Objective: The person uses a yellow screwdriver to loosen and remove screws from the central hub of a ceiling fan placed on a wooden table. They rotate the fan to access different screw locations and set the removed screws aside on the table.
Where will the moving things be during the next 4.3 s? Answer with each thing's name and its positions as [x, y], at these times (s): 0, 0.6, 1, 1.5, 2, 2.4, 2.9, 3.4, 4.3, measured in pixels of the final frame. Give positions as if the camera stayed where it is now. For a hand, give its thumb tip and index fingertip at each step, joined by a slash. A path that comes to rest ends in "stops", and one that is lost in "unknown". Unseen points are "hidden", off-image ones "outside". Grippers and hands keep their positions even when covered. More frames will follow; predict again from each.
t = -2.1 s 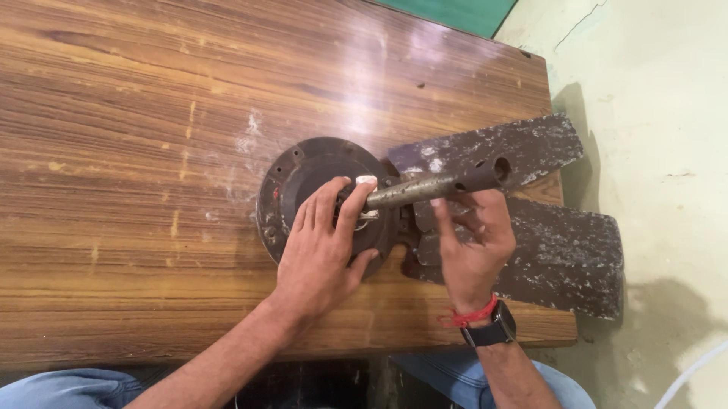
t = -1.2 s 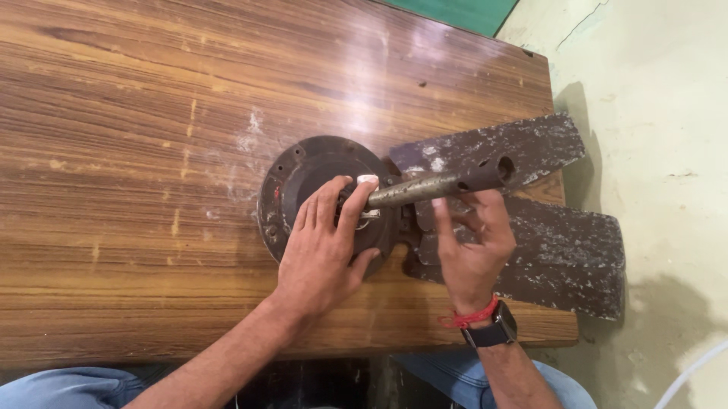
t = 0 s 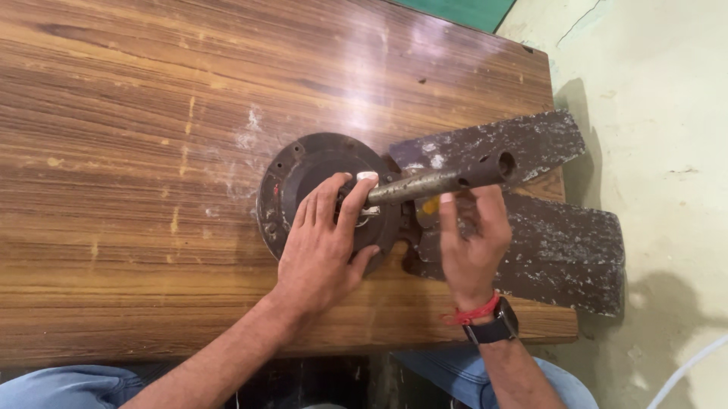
yellow screwdriver: [432, 204] [483, 225] [450, 240] [405, 261] [360, 285] [383, 271] [434, 215] [439, 174] [428, 173]
brown ceiling fan with downrod: [331, 202] [331, 202] [331, 202] [331, 202] [331, 202] [333, 197] [336, 185] stops
left hand: [373, 250]/[370, 176] [365, 243]/[361, 168] [364, 239]/[358, 162] [368, 232]/[360, 151] [367, 227]/[359, 150] [365, 229]/[359, 150] [356, 227]/[362, 148] [354, 226]/[362, 149] [368, 228]/[360, 154]
right hand: [448, 197]/[453, 179] [464, 222]/[468, 210] [440, 218]/[446, 211] [390, 266]/[386, 252] [342, 292]/[345, 274] [368, 282]/[367, 264] [453, 202]/[456, 181] [452, 171]/[462, 156] [435, 177]/[434, 153]

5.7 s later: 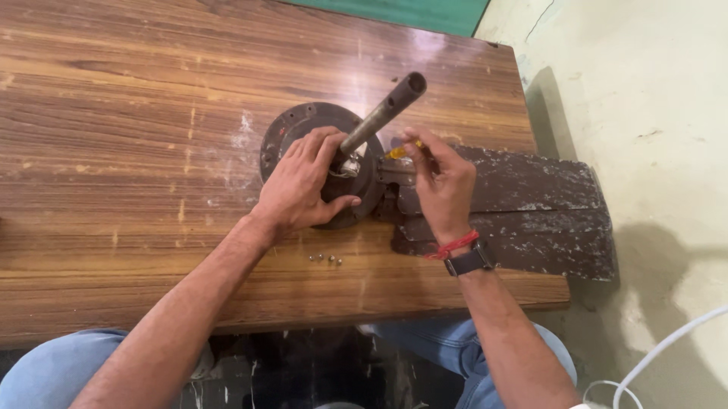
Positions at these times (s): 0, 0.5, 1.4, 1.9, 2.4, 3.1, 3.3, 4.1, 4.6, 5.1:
right hand: [408, 150]/[410, 129] [401, 155]/[399, 131] [416, 147]/[420, 134] [418, 145]/[422, 134] [419, 147]/[424, 133] [417, 147]/[421, 134] [419, 146]/[423, 132] stops

